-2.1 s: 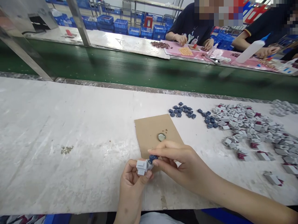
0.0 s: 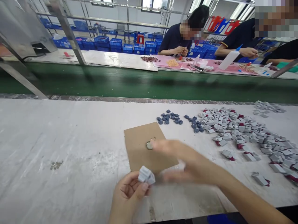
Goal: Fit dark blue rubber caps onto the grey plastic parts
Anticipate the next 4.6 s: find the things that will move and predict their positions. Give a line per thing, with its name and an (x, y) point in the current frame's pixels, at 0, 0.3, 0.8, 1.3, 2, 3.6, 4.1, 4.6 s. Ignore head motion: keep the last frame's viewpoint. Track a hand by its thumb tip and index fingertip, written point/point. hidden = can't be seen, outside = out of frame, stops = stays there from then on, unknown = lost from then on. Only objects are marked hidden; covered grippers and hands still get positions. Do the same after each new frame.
grey plastic part with maroon insert: (146, 176) (125, 174) (123, 175) (124, 175) (123, 175) (127, 176) hidden hidden
dark blue rubber cap: hidden hidden (168, 122) (170, 132) (148, 143) (130, 171) hidden hidden
grey plastic part with maroon insert: (228, 155) (228, 155) (228, 155) (228, 155) (228, 155) (228, 155) (225, 149) (183, 169)
left hand: (148, 179)/(145, 174) (131, 176)/(128, 172) (128, 176)/(127, 174) (129, 177)/(128, 175) (128, 176)/(128, 176) (130, 178)/(129, 179) unknown
right hand: (166, 161)/(157, 140) (168, 125)/(165, 121) (173, 125)/(167, 124) (172, 133)/(167, 131) (155, 143)/(149, 143) (133, 171)/(129, 178) (218, 145)/(219, 136) (190, 171)/(180, 162)

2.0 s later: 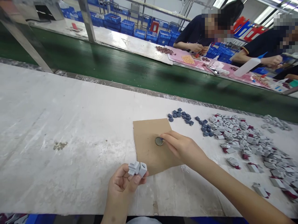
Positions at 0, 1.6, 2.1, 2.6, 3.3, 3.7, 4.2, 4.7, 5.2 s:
dark blue rubber cap: (159, 138) (145, 165) hidden hidden hidden hidden hidden hidden hidden
grey plastic part with maroon insert: (233, 163) (233, 163) (234, 156) (189, 169) (151, 175) (149, 170) (143, 163) (150, 164) (147, 168)
dark blue rubber cap: hidden hidden hidden hidden hidden hidden (175, 121) (167, 162) (164, 166)
right hand: (168, 140)/(160, 139) (149, 166)/(145, 172) (235, 153)/(236, 144) (206, 174)/(197, 164) (168, 184)/(160, 165) (181, 155)/(178, 136) (175, 122)/(170, 123) (170, 160)/(168, 160) (167, 168)/(161, 160)

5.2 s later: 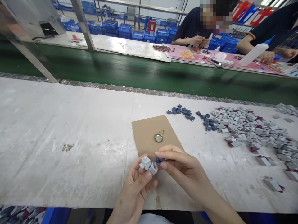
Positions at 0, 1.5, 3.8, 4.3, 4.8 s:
grey plastic part with maroon insert: (149, 166) (142, 172) hidden hidden hidden
dark blue rubber cap: (160, 160) (152, 164) hidden hidden hidden
grey plastic part with maroon insert: hidden hidden (220, 141) (170, 165) (168, 162)
left hand: (152, 168)/(147, 158) (152, 175)/(144, 168) (180, 163)/(184, 163) (174, 169)/(163, 152) (172, 167)/(166, 159)
right hand: (163, 162)/(156, 155) (158, 165)/(146, 160) (228, 137)/(213, 134) (186, 183)/(178, 152) (176, 165)/(168, 156)

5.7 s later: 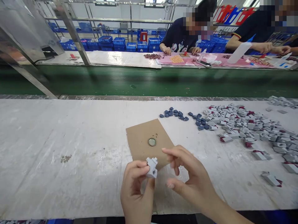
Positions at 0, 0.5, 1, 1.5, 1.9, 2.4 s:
grey plastic part with maroon insert: (152, 167) (154, 168) (124, 166) (119, 165) stops
dark blue rubber cap: hidden hidden hidden (185, 117) (189, 145) (190, 147)
left hand: (155, 174)/(153, 173) (154, 171)/(153, 168) (127, 168)/(126, 165) (119, 166)/(123, 163) stops
right hand: (160, 181)/(159, 153) (161, 179)/(150, 154) (179, 116)/(178, 114) (179, 119)/(177, 120) (186, 136)/(185, 132) (189, 147)/(187, 147)

